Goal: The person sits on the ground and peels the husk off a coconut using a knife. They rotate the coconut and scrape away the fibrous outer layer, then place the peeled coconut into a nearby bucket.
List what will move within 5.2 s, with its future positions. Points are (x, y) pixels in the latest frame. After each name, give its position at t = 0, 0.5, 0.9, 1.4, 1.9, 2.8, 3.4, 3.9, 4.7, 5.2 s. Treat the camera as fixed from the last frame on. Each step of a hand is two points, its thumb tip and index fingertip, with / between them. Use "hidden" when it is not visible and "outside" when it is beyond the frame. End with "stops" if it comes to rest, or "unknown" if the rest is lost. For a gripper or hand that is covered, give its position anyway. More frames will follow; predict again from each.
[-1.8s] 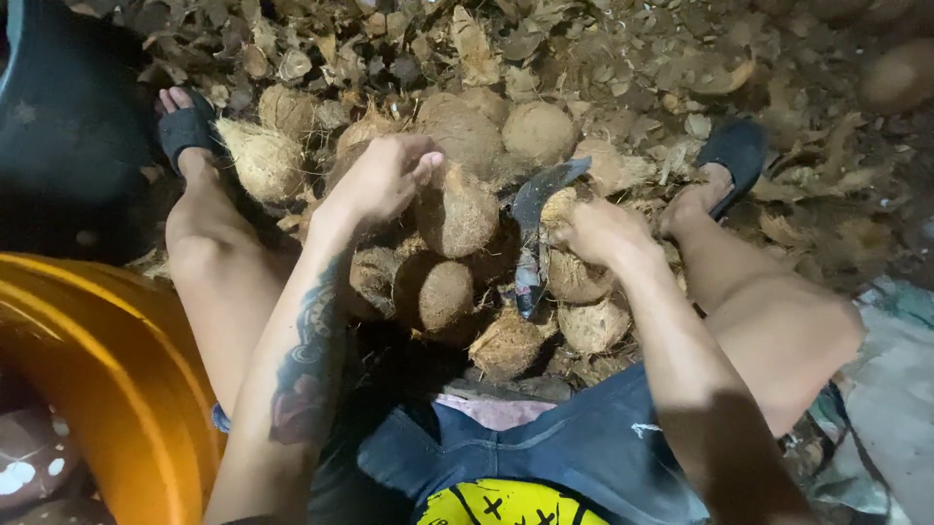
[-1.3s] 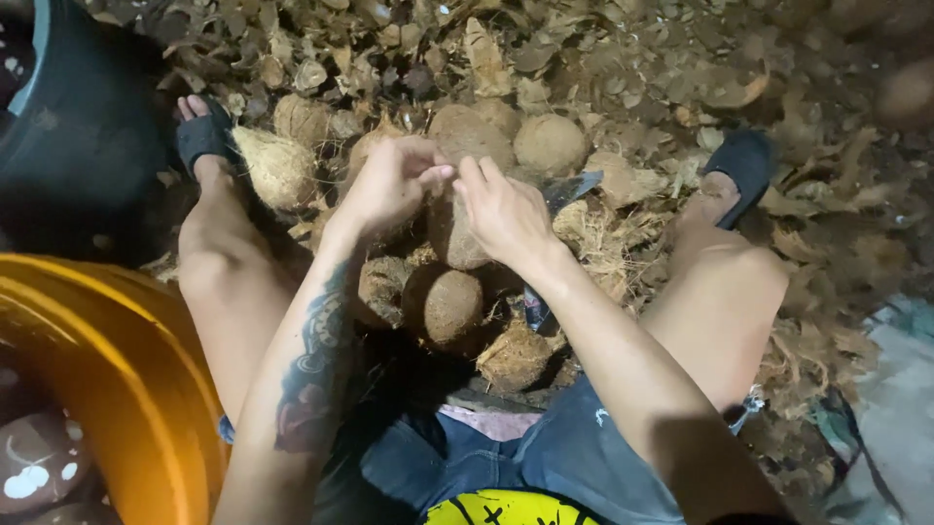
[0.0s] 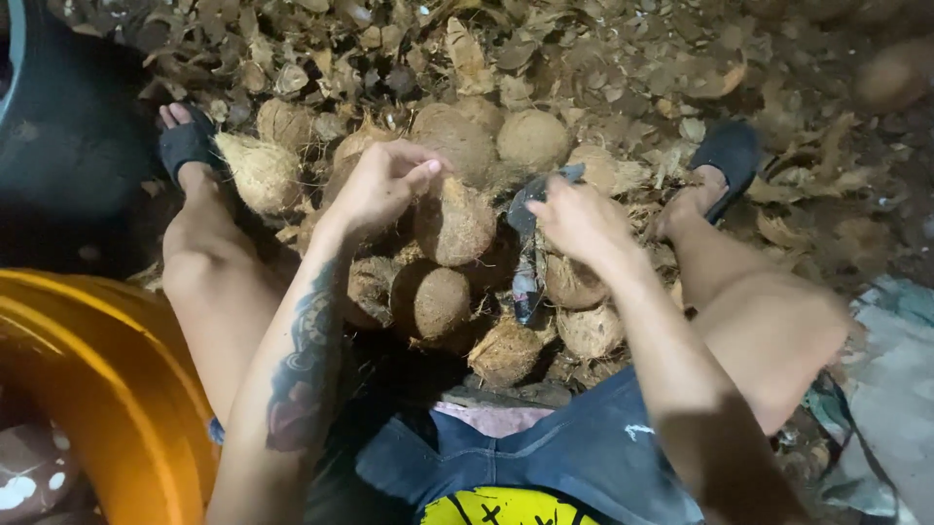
brown coconut with fibrous tuft: (455, 223) (442, 229) (448, 231) (474, 236) (461, 236) (461, 226) (460, 224) (449, 227) (460, 223) (457, 223)
left hand: (442, 169)/(450, 169) (434, 162)/(446, 171) (450, 180)/(463, 166) (482, 187)/(489, 182) (476, 188)/(476, 183) (458, 178)/(454, 177) (461, 200)/(451, 174) (449, 181)/(452, 172) (444, 179)/(451, 167) (445, 175)/(447, 159)
right hand: (524, 213)/(545, 213) (445, 187)/(448, 160) (457, 205)/(472, 195) (499, 220)/(511, 242) (458, 215)/(481, 217) (505, 294)/(529, 314) (573, 255)/(589, 254) (462, 207)/(463, 199) (565, 197)/(568, 221) (501, 192)/(506, 199)

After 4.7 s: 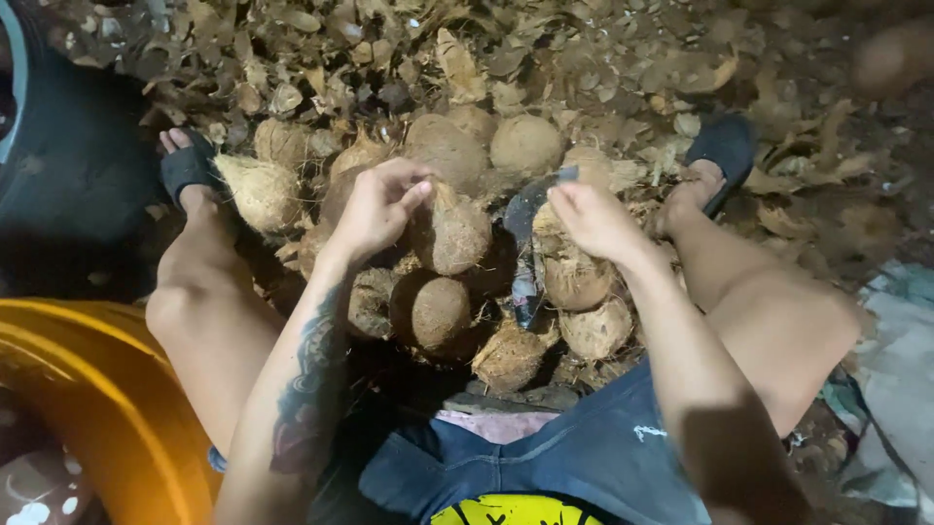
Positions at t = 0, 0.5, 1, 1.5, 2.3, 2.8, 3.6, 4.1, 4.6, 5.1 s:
left hand: (434, 191)/(440, 178) (434, 186)/(436, 171) (433, 182)/(427, 180) (447, 210)/(427, 186) (401, 245)/(410, 247) (431, 208)/(429, 159) (439, 203)/(438, 174) stops
right hand: (556, 201)/(561, 225) (492, 200)/(498, 206) (437, 215)/(448, 211) (537, 210)/(547, 224) (436, 214)/(445, 198) (444, 208)/(457, 204) (446, 213)/(453, 208) (447, 212)/(449, 204) (455, 195)/(455, 194) (454, 206)/(456, 207)

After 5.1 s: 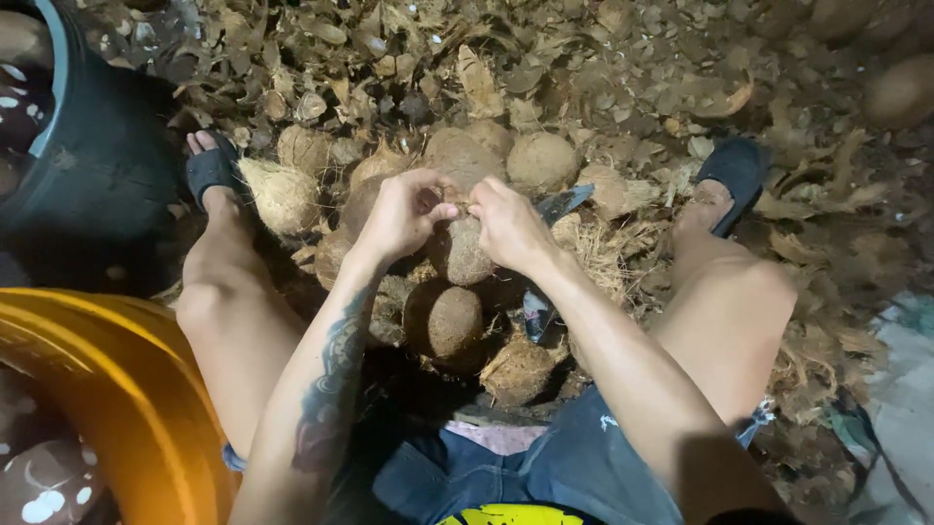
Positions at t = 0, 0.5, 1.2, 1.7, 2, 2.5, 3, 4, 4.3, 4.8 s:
left hand: (463, 213)/(461, 189) (462, 215)/(457, 189) (465, 212)/(452, 189) (437, 203)/(452, 179) (442, 213)/(454, 182) (441, 215)/(451, 178) (445, 219)/(450, 186) (453, 212)/(443, 193) (451, 212)/(444, 191) (447, 219)/(447, 185)
right hand: (475, 217)/(477, 218) (598, 143)/(582, 156) (527, 231)/(534, 226) (455, 214)/(470, 211) (455, 217)/(467, 218) (460, 213)/(466, 219) (466, 221)/(474, 222) (539, 238)/(554, 240) (493, 229)/(497, 224) (474, 242)/(472, 216)

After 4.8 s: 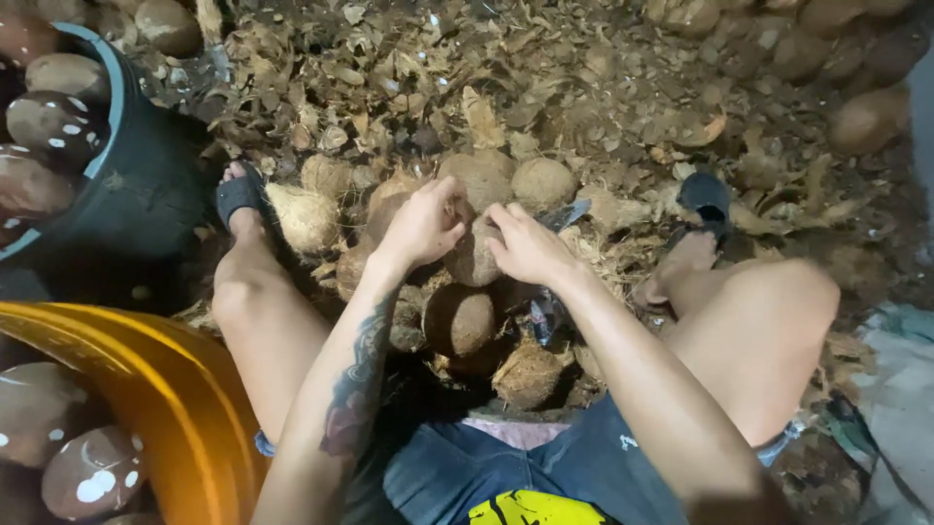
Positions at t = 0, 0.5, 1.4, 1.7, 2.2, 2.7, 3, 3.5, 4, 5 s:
left hand: (462, 229)/(461, 200) (466, 228)/(465, 201) (448, 229)/(449, 206) (442, 235)/(450, 205) (445, 231)/(453, 203) (452, 234)/(454, 203) (453, 236)/(456, 202) (454, 235)/(455, 206) (456, 231)/(458, 197) (463, 221)/(467, 200)
right hand: (488, 247)/(485, 225) (476, 240)/(475, 222) (460, 229)/(470, 221) (461, 230)/(471, 222) (462, 228)/(473, 222) (472, 225)/(476, 225) (470, 221)/(475, 210) (471, 226)/(473, 215) (484, 204)/(479, 206) (466, 220)/(464, 206)

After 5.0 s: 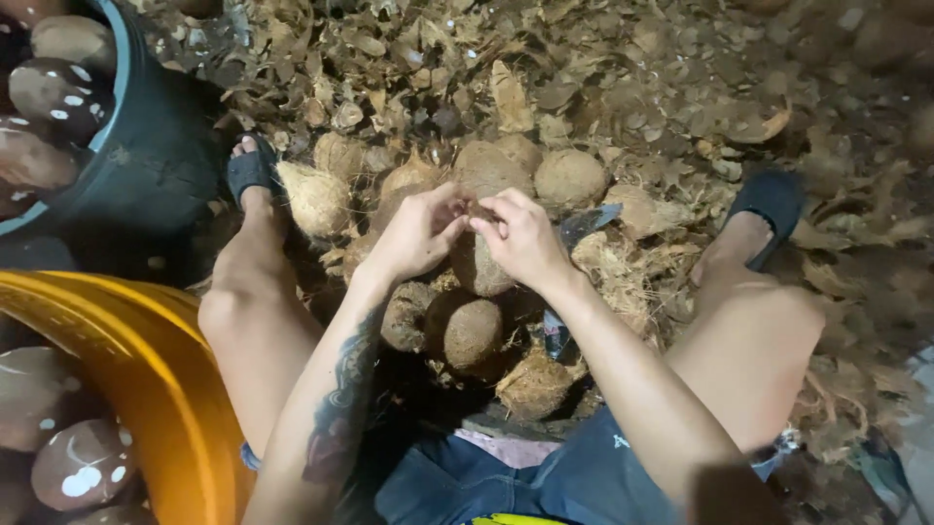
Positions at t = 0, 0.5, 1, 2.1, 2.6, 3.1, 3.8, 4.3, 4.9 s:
left hand: (473, 227)/(480, 205) (476, 218)/(479, 204) (474, 224)/(477, 205) (485, 222)/(481, 206) (478, 227)/(472, 206) (473, 227)/(471, 204) (487, 227)/(466, 223) (460, 241)/(454, 235) (478, 235)/(468, 229)
right hand: (479, 223)/(477, 208) (509, 201)/(509, 201) (592, 270)/(591, 275) (507, 199)/(504, 201) (574, 242)/(577, 241) (571, 243)/(568, 245) (493, 208)/(481, 210) (489, 218)/(477, 211) (483, 221)/(486, 215)

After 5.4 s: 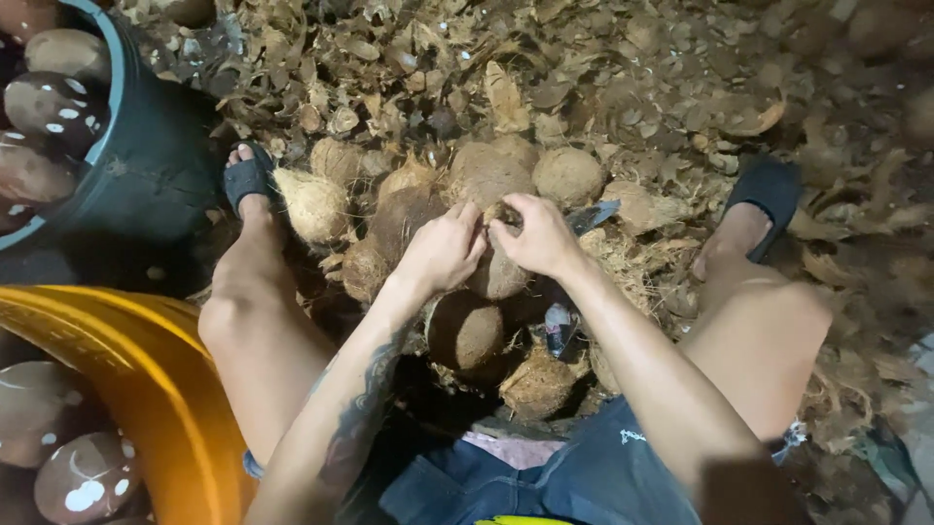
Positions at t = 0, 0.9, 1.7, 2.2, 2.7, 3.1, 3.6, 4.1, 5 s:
brown coconut with fibrous tuft: (496, 264) (518, 275) (492, 278) stops
bunch of loose husk fibers: (617, 268) (617, 268) (605, 279) (605, 271) (671, 256) outside outside (897, 427) (897, 427)
left hand: (485, 235)/(473, 228) (516, 239)/(505, 246) (591, 279)/(573, 276) (578, 273)/(582, 268) (666, 250)/(658, 231) outside (899, 428)/(925, 399) (834, 455)/(826, 419) (832, 261)/(837, 247)
right hand: (495, 232)/(495, 214) (541, 239)/(541, 241) (601, 280)/(606, 253) (626, 297)/(608, 262) (673, 286)/(684, 241) outside outside (740, 491)/(764, 444) (864, 288)/(842, 285)

